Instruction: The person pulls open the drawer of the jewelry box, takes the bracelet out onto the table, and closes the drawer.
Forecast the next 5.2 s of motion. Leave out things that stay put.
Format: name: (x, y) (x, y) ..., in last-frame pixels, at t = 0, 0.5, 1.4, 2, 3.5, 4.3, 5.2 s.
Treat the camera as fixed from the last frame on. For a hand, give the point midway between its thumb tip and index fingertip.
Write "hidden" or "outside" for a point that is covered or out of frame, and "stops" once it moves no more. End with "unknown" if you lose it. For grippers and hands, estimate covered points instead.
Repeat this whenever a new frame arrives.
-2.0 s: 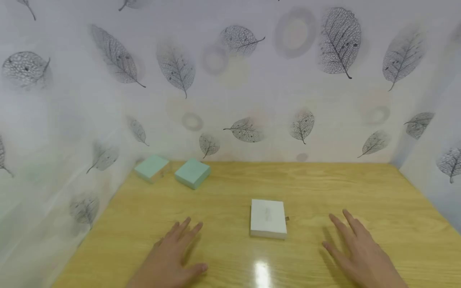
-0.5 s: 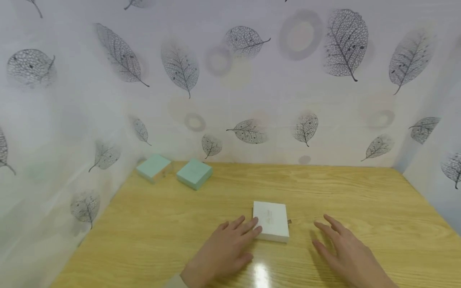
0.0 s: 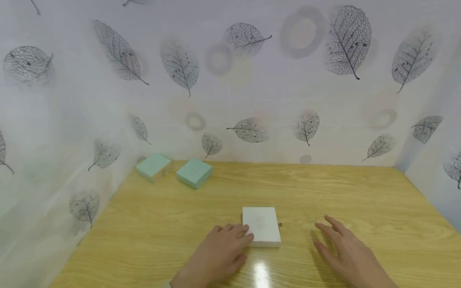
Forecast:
white jewelry box sleeve: (261, 226) (260, 227) (250, 225) (242, 225) (232, 224) (228, 224) (228, 222)
left hand: (248, 247) (262, 242) (249, 239) (240, 239) (233, 235) (228, 235) (229, 232)
right hand: (315, 236) (310, 235) (293, 227) (290, 227) (255, 220) (243, 220) (244, 218)

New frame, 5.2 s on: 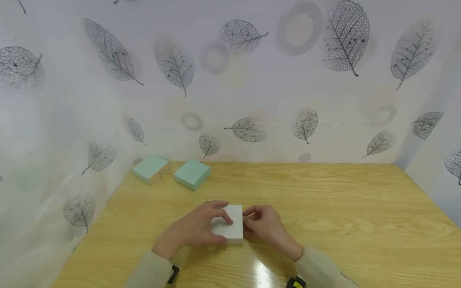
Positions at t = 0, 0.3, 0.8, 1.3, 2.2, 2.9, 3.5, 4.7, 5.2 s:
right hand: (243, 219) (244, 219) (246, 217) (246, 218) (251, 219) stops

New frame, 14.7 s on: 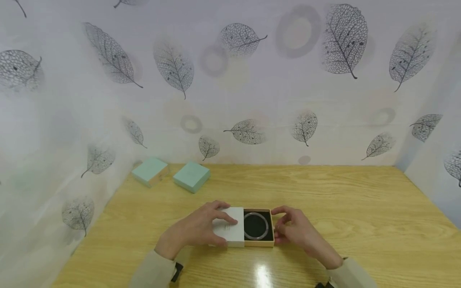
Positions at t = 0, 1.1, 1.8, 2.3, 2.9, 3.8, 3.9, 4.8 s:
pale translucent bangle bracelet: (255, 226) (255, 226) (255, 226) (255, 226) (255, 226) (264, 226) (264, 226) (268, 224)
right hand: (273, 222) (276, 223) (279, 223) (280, 223) (283, 221) (270, 223) (270, 223) (272, 220)

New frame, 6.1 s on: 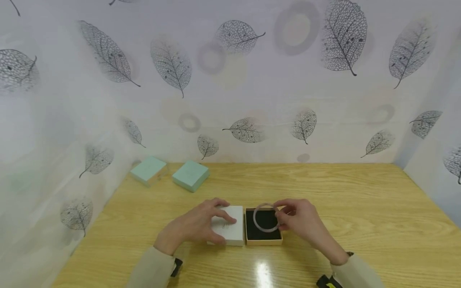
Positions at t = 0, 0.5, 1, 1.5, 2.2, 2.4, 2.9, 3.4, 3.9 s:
pale translucent bangle bracelet: (267, 218) (275, 210) (285, 203) (290, 200) (297, 198) (299, 197) (301, 195) (302, 189) (303, 182)
right hand: (274, 212) (284, 206) (296, 201) (301, 198) (308, 194) (309, 194) (310, 191) (311, 186) (313, 180)

